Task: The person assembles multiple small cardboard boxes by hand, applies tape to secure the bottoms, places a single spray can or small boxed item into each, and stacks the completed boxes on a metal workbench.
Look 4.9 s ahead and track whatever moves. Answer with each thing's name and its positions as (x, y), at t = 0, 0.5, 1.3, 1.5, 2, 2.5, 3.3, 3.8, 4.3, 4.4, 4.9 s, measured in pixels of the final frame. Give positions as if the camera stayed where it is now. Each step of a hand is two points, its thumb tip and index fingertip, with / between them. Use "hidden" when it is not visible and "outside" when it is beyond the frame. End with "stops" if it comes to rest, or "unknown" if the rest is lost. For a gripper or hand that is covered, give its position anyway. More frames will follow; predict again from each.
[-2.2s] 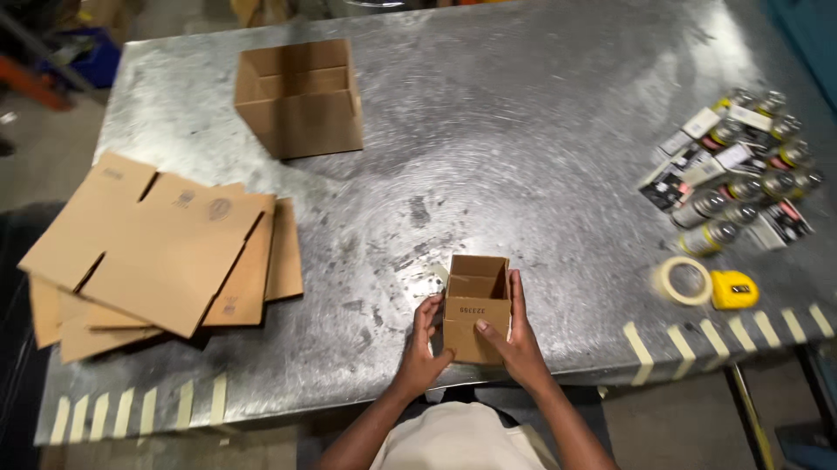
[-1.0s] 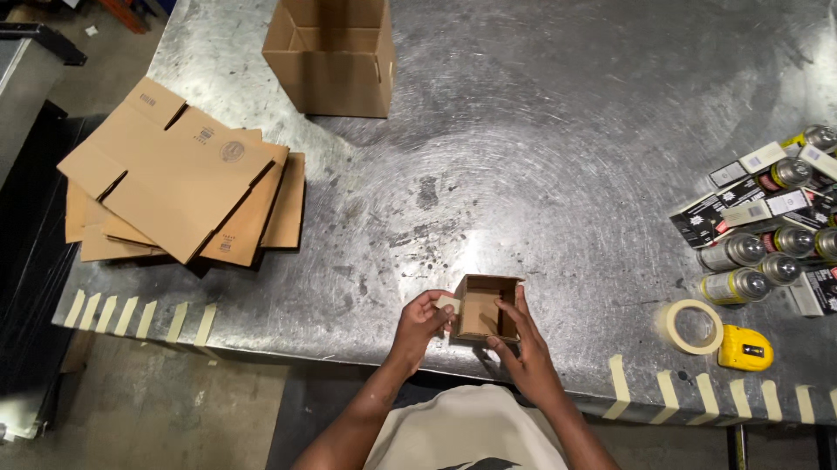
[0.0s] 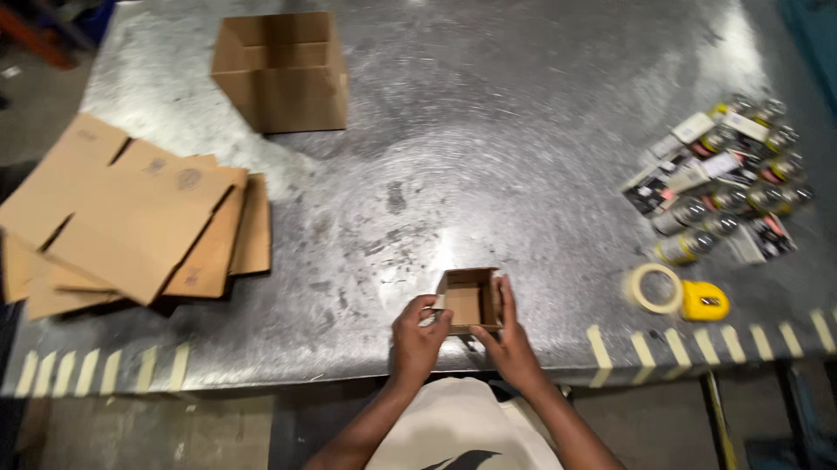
small narrow cardboard box: (469, 302) (475, 303) (475, 303) (469, 307) (456, 307) (459, 306) (437, 232) (401, 100) (344, 84) (330, 80) (257, 77)
yellow-label spray can: (684, 247) (684, 247) (676, 268) (508, 303) (471, 300) (459, 273) (444, 240) (406, 111) (350, 88) (337, 85) (265, 83)
left hand: (450, 315)/(441, 305) (428, 326)/(423, 309) (448, 329)/(430, 303) (449, 325)/(439, 307) (441, 325)/(433, 306) (444, 324)/(442, 309) (430, 264)/(420, 263) (390, 142)/(375, 115) (334, 151)/(331, 139) (318, 168)/(322, 160) (129, 274)/(98, 269)
right hand: (472, 326)/(505, 277) (517, 330)/(549, 271) (697, 254)/(719, 259) (533, 319)/(539, 268) (487, 327)/(468, 281) (479, 308)/(472, 305) (454, 264)/(456, 231) (394, 130)/(415, 127) (347, 112)/(367, 99) (337, 110)/(355, 95) (279, 125)/(287, 121)

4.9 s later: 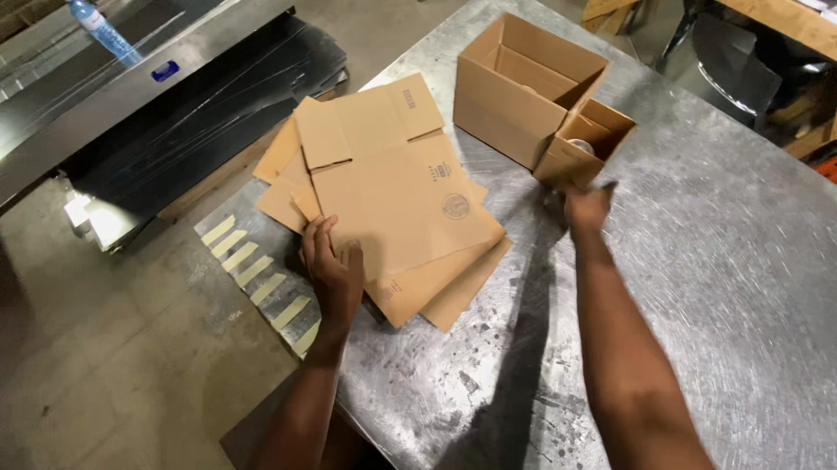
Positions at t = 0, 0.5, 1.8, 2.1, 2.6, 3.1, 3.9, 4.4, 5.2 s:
wide tan cardboard box: (392, 180) (403, 200) outside outside outside outside outside outside outside
strip of masking tape: (307, 339) (307, 339) (307, 339) (307, 339) (307, 339) (307, 339) (307, 339) (328, 330) outside
left hand: (355, 246)/(340, 225) (330, 249)/(292, 211) outside outside outside outside (322, 383)/(319, 370) (302, 347)/(310, 342) outside
right hand: (555, 191)/(562, 189) (465, 249)/(488, 228) outside outside outside outside outside outside outside

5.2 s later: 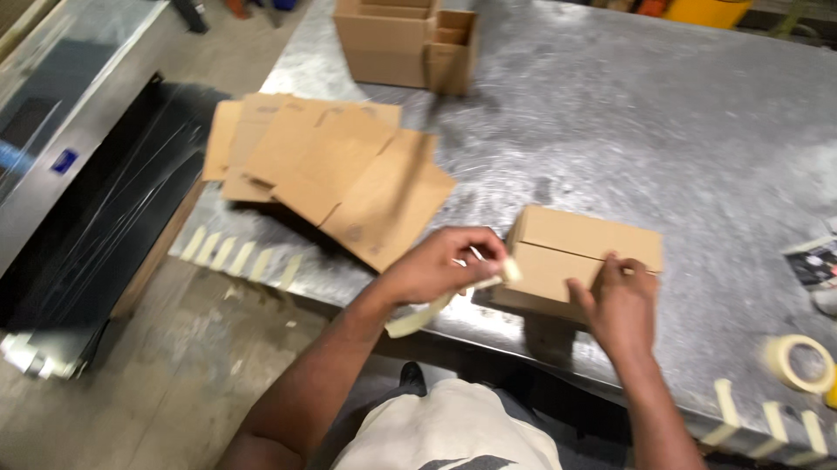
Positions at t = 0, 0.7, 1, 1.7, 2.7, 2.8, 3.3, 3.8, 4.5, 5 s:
wide tan cardboard box: (579, 265) (607, 265) (604, 266) (591, 272) (584, 271) stops
strip of masking tape: (451, 295) (599, 280) (595, 274) (573, 267) (581, 258) (583, 258) (591, 261) (599, 259) (599, 260) (594, 263)
left hand: (499, 261)/(502, 254) (629, 272)/(620, 270) (615, 270)/(608, 269) (574, 248)/(569, 252) (545, 258)/(538, 262) (545, 257)/(537, 262) (550, 260)/(534, 261) (547, 263)/(532, 263) (539, 265)/(528, 260) (543, 268)/(528, 256)
right hand: (573, 281)/(611, 256) (633, 271)/(615, 258) (643, 287)/(613, 269) (639, 269)/(636, 253) (645, 262)/(647, 257) (644, 264)/(644, 259) (652, 270)/(662, 257) (680, 276)/(680, 258) (676, 273)/(685, 257) (665, 277)/(681, 262)

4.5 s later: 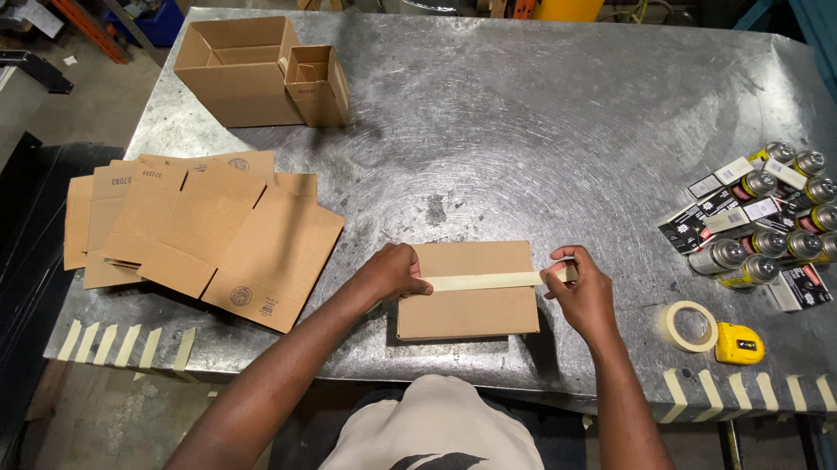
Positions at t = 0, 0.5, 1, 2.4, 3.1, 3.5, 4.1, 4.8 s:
wide tan cardboard box: (467, 290) (466, 289) (463, 290) (443, 285) (439, 284) (440, 281) (469, 282) (472, 291)
left hand: (427, 292)/(417, 289) (430, 295)/(415, 286) (429, 291)/(415, 282) (397, 296)/(396, 309) (382, 298)/(386, 289) (420, 316)/(406, 272) (441, 326)/(436, 282) (416, 302)/(395, 266)
right hand: (546, 278)/(552, 260) (543, 280)/(554, 262) (436, 314)/(438, 283) (480, 308)/(487, 266) (483, 306)/(493, 265) (483, 308)/(495, 268) (508, 299)/(530, 261) (524, 283)/(514, 282)

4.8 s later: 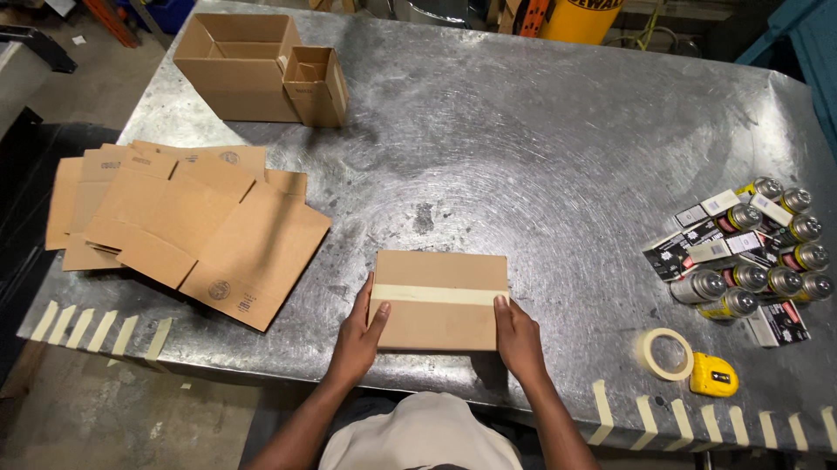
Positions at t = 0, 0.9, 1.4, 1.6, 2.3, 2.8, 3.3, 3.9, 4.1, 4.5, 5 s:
wide tan cardboard box: (438, 300) (460, 305) (467, 283) (496, 268) (491, 281) (494, 277) (494, 277) (488, 278) (485, 276) (483, 272) (480, 281)
strip of masking tape: (438, 295) (459, 304) (463, 313) hidden hidden hidden hidden hidden hidden hidden hidden
white-label spray can: (697, 286) (697, 286) (697, 286) (697, 286) (697, 286) (697, 286) (683, 289) (483, 288) (465, 292) stops
left hand: (387, 307)/(371, 270) (433, 297)/(388, 283) (388, 288)/(393, 277) (396, 296)/(410, 291) (411, 296)/(418, 277) (384, 295)/(392, 283) (421, 297)/(404, 272) (423, 295)/(410, 273) (424, 292)/(407, 272) (415, 289)/(401, 271) (432, 327)/(415, 286)
right hand: (498, 296)/(490, 295) (484, 306)/(523, 307) (553, 314)/(539, 309) (597, 321)/(563, 312) (515, 337)/(525, 315) (696, 298)/(732, 274) (677, 306)/(701, 272) (497, 302)/(488, 265) (469, 306)/(458, 275) (483, 305)/(467, 261) (494, 343)/(499, 339)

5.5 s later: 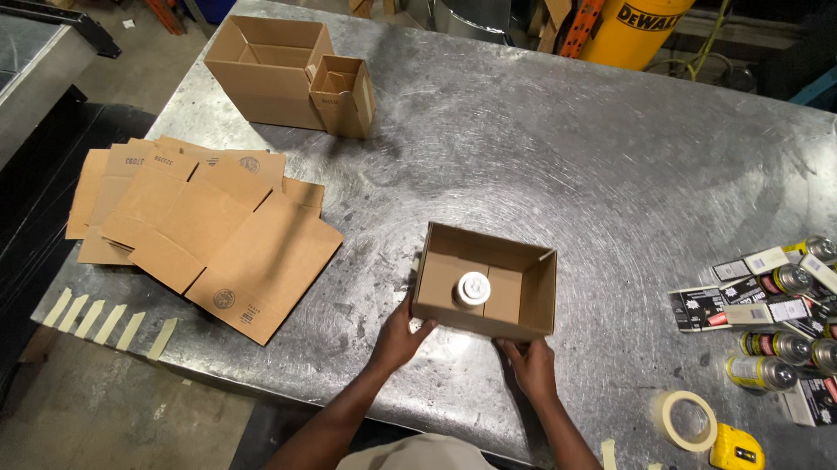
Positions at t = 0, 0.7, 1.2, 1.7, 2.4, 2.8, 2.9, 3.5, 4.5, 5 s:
wide tan cardboard box: (485, 282) (449, 131) (439, 109) stops
white-label spray can: (472, 290) (447, 144) (440, 118) hidden hidden hidden hidden hidden hidden hidden
orange-brown cardboard box with stamp: (238, 251) (238, 251) (238, 251) (238, 251) (246, 249) (244, 269) (235, 276) (435, 351) (468, 364) (461, 358)
left hand: (436, 322)/(420, 289) (418, 181)/(393, 156) (395, 228)/(395, 218) (304, 380)/(308, 373) (171, 279)/(141, 262) (173, 268)/(180, 244) (177, 271)/(195, 256) (428, 325)/(417, 311) (412, 356)/(418, 323) (430, 347)/(441, 347)
right hand: (503, 341)/(516, 343) (467, 185)/(481, 186) (459, 165)/(474, 158) (439, 235)/(447, 221) (331, 251)/(366, 236) (339, 267)/(372, 246) (341, 274)/(369, 255) (492, 363)/(510, 334) (484, 366)/(542, 323) (493, 378)/(526, 338)

